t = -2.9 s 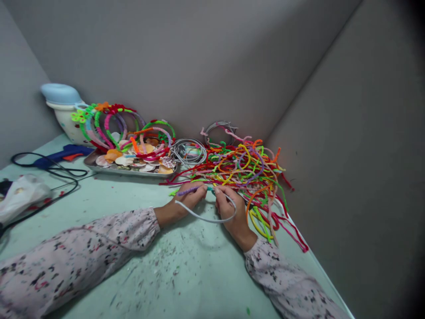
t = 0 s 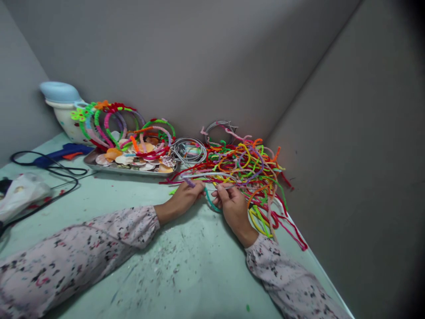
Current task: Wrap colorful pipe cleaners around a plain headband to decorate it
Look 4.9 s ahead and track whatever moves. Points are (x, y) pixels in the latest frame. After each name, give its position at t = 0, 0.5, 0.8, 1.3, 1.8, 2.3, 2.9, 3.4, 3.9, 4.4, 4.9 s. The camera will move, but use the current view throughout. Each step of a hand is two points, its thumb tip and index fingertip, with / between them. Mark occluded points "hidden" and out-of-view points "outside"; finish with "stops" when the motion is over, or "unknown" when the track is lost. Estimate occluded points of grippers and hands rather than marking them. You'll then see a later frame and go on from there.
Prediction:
white headband partly wrapped in purple: (209, 183) (205, 178) (206, 180) (206, 180) (206, 182) (207, 183) (208, 185) (210, 188) (210, 194) (211, 188) (213, 188)
teal pipe cleaner: (211, 203) (217, 205) (219, 213) (220, 212) (224, 208) (223, 204) (221, 204) (226, 193) (226, 188) stops
left hand: (204, 185)/(202, 195) (202, 182)/(200, 193) (206, 185)/(202, 196) (209, 186)/(202, 197) (208, 187)/(202, 197) (208, 186)/(201, 198) (209, 186)/(202, 199) (209, 188)/(202, 201) (211, 191)/(209, 204) (209, 190)/(206, 202) (212, 194)/(209, 204)
right hand: (219, 186)/(216, 189) (216, 192)/(213, 188) (212, 194)/(209, 191) (212, 196)/(209, 192) (212, 196)/(209, 193) (212, 197)/(208, 193) (212, 197)/(210, 193) (213, 194)/(209, 194) (214, 193)/(214, 199) (213, 190)/(212, 200) (216, 192)/(216, 201)

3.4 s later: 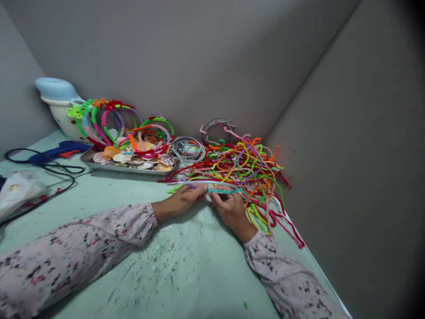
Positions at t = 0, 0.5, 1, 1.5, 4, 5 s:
teal pipe cleaner: (224, 191) (225, 187) (224, 188) (224, 186) (219, 183) (221, 177)
left hand: (207, 187)/(201, 200) (209, 190)/(208, 202) (208, 189)/(204, 201) (211, 192)/(207, 202) (199, 193)/(204, 194) (210, 186)/(212, 193)
right hand: (211, 192)/(208, 193) (212, 192)/(212, 197) (212, 189)/(210, 199) (214, 190)/(214, 199) (213, 192)/(209, 187) (210, 193)/(207, 187)

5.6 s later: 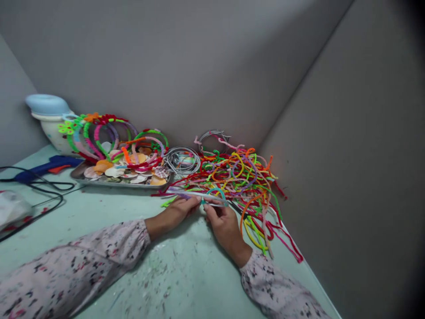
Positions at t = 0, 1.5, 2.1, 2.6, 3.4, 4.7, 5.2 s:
white headband partly wrapped in purple: (198, 198) (200, 207) (200, 206) (200, 207) (199, 195) (192, 185) (195, 194)
teal pipe cleaner: (215, 191) (206, 201) (204, 203) (205, 202) (207, 203) (207, 203) (205, 214)
left hand: (200, 196)/(193, 210) (203, 199)/(199, 210) (203, 201)/(200, 211) (203, 201)/(199, 211) (201, 196)/(199, 204) (195, 190)/(191, 199) (200, 195)/(193, 207)
right hand: (207, 205)/(204, 199) (208, 204)/(205, 200) (208, 203)/(205, 204) (208, 204)/(205, 205) (215, 201)/(213, 199) (241, 195)/(235, 189) (208, 203)/(206, 199)

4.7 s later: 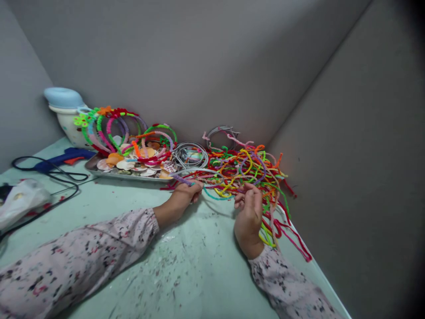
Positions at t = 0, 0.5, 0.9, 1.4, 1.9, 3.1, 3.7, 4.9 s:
white headband partly wrapped in purple: (201, 180) (203, 189) (213, 178) (211, 180) (210, 183) (209, 182) (206, 185) (208, 190)
teal pipe cleaner: (216, 198) (213, 208) (220, 214) (219, 215) (218, 213) (221, 212) (220, 215) (225, 203)
left hand: (203, 185)/(199, 194) (209, 190)/(201, 201) (212, 191)/(205, 205) (211, 196)/(208, 203) (211, 196)/(207, 203) (209, 195)/(204, 203) (209, 194)/(202, 203) (210, 197)/(203, 205)
right hand: (251, 191)/(244, 185) (217, 198)/(214, 194) (220, 196)/(218, 200) (219, 197)/(216, 199) (218, 198)/(216, 198) (218, 198)/(215, 198) (214, 202)/(213, 197) (214, 202)/(214, 201)

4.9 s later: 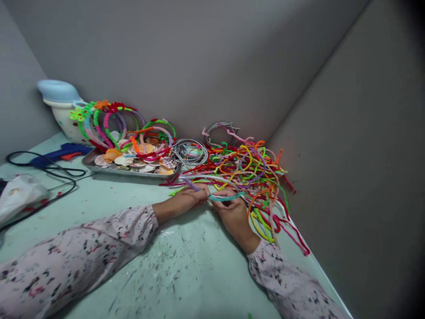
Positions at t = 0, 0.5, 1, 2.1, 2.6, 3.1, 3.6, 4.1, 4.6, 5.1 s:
white headband partly wrapped in purple: (208, 186) (215, 178) (214, 181) (212, 188) (211, 191) (211, 187) (212, 186) (213, 186) (211, 183) (208, 183)
teal pipe cleaner: (224, 198) (227, 190) (227, 191) (226, 192) (226, 193) (227, 188) (227, 188) (225, 189) (221, 185) (212, 189)
right hand: (213, 198)/(213, 197) (211, 197)/(213, 197) (213, 196)/(211, 194) (215, 195)/(215, 197) (217, 196)/(217, 201) (214, 194)/(216, 193) (213, 195)/(214, 193) (213, 196)/(214, 194) (211, 200)/(212, 189) (210, 200)/(213, 184)

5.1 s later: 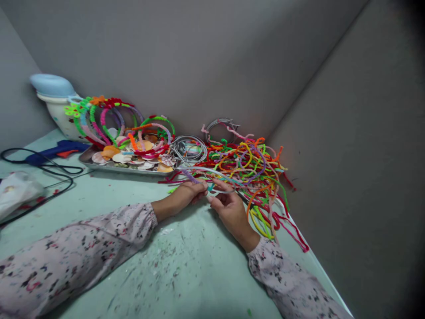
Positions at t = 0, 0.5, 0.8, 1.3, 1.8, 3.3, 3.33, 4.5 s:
white headband partly wrapped in purple: (208, 181) (211, 179) (210, 181) (211, 185) (211, 186) (211, 187) (211, 187) (210, 200)
left hand: (207, 184)/(203, 196) (209, 185)/(204, 197) (210, 186)/(202, 197) (210, 188)/(203, 199) (209, 188)/(201, 199) (212, 190)/(204, 198) (212, 190)/(205, 198) (211, 190)/(212, 193)
right hand: (210, 198)/(212, 181) (213, 193)/(211, 188) (214, 192)/(212, 188) (213, 192)/(212, 189) (217, 192)/(213, 189) (218, 191)/(212, 193) (218, 191)/(212, 193) (222, 190)/(217, 194)

